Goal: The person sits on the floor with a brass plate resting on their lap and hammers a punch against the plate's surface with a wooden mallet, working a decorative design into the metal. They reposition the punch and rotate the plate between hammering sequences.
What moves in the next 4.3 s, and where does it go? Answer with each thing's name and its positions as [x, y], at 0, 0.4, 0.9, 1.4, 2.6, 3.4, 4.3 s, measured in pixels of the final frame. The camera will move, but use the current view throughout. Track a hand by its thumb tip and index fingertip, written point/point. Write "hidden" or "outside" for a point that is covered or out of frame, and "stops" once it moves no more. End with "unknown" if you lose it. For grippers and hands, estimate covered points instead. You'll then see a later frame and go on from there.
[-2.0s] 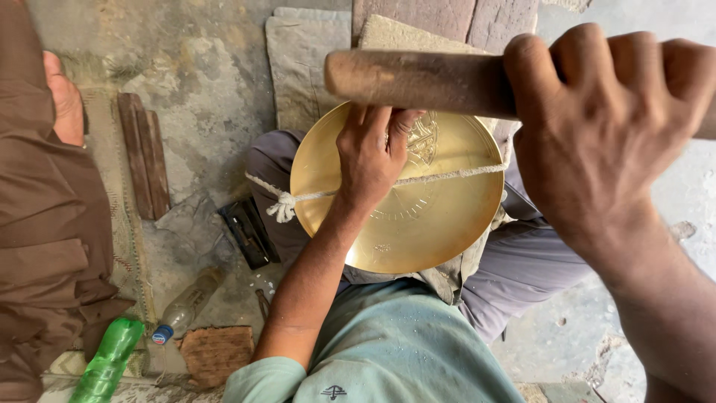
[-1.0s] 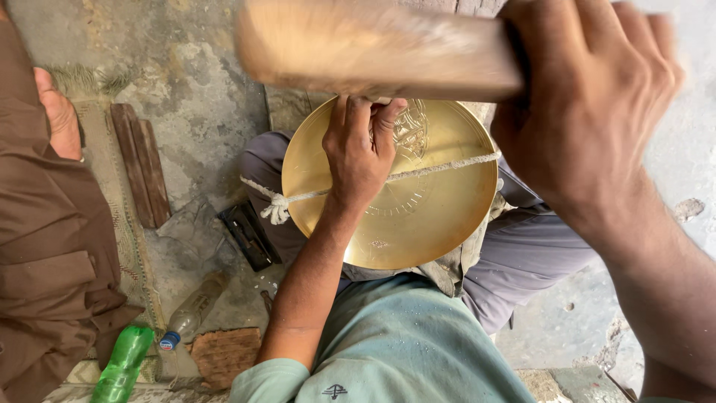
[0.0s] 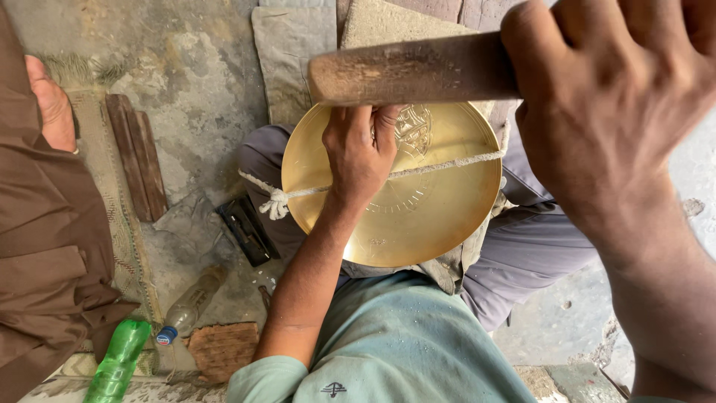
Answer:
wooden mallet stick: [481, 67] [468, 27] [548, 127] [601, 170] [537, 78] [582, 93] [517, 83]
small engraving punch: [379, 91] [378, 89] [355, 95] [394, 88] hidden [386, 89] hidden
left hand: [401, 98]/[384, 92] [401, 96]/[382, 86] [381, 99]/[366, 94] [421, 97]/[406, 90] [432, 97]/[416, 81] [411, 95]/[399, 88] [417, 91]/[404, 82]
right hand: [577, 58]/[553, 47] [586, 55]/[562, 48] [600, 164]/[615, 147] [554, 221]/[591, 207] [618, 130]/[617, 91] [611, 128]/[611, 95] [602, 121]/[607, 94]

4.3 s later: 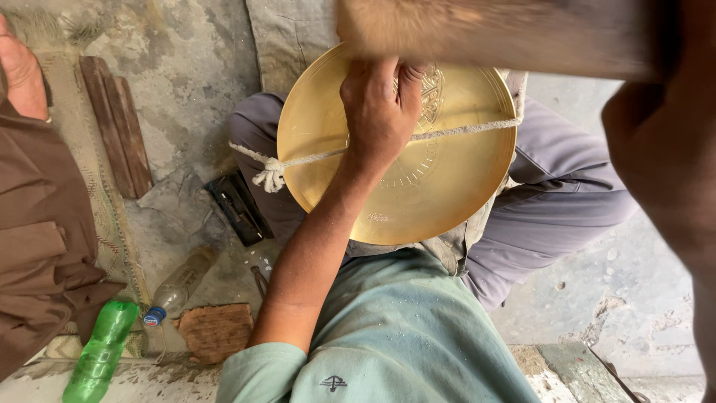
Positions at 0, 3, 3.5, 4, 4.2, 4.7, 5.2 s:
wooden mallet stick: [548, 31] [615, 123] [564, 104] [616, 101] [601, 92] [624, 107] [605, 272]
small engraving punch: hidden hidden [481, 54] [475, 47] [467, 40] [389, 32] [194, 190]
right hand: [643, 76]/[657, 39] [567, 183]/[622, 140] [588, 163]/[634, 111] [598, 142]/[633, 98] [607, 148]/[626, 102] [616, 166]/[618, 148] [569, 263]/[599, 268]

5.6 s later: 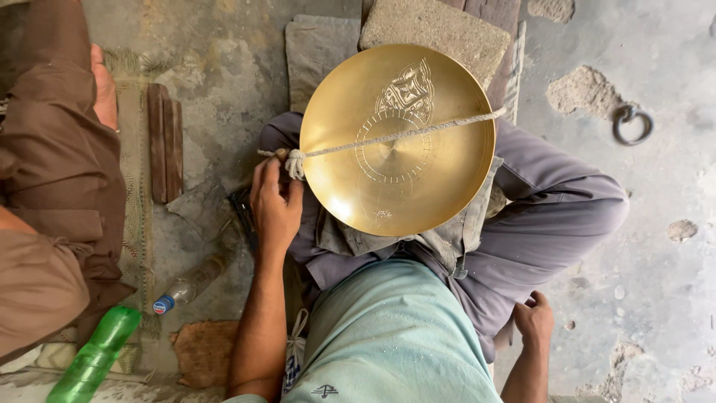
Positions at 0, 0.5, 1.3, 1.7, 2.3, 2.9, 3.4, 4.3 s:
round brass plate: [398, 140] [398, 140] [398, 140] [398, 141] [397, 140] [412, 132] [417, 133] [422, 130]
small engraving punch: [281, 157] [265, 165] [236, 181] [237, 193] [251, 190] [265, 186] [280, 188] hidden
knotted white rope: [383, 139] [377, 162] [365, 180] [368, 177] [379, 122] [400, 135] stops
left hand: [298, 173]/[284, 151] [299, 201]/[286, 188] [245, 176]/[234, 168] [244, 185]/[236, 168] [259, 157]/[253, 136] [267, 173]/[262, 155] [291, 178]/[281, 167] [273, 74]/[280, 110]
right hand: [516, 279]/[536, 270] [495, 230]/[519, 211] [449, 182]/[478, 160] [448, 185]/[484, 150] [463, 102]/[477, 111] [476, 100]/[496, 117] [490, 113]/[504, 105] [498, 122]/[512, 117]

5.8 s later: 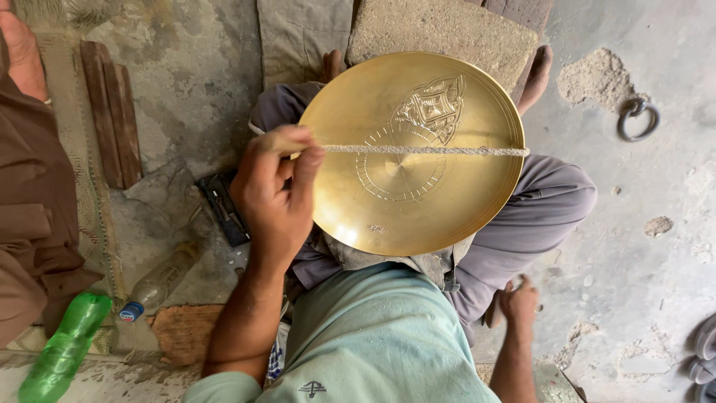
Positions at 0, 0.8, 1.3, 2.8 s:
wooden mallet stick: [496, 310] [498, 311] [563, 271] [531, 164]
small engraving punch: [289, 147] [241, 163] [287, 189] [433, 176]
left hand: [308, 150]/[298, 142] [260, 168]/[259, 162] [309, 194]/[301, 185] [446, 190]/[433, 178]
right hand: [509, 256]/[525, 255] [492, 274]/[510, 266] [545, 266]/[560, 275] [594, 196]/[588, 162]

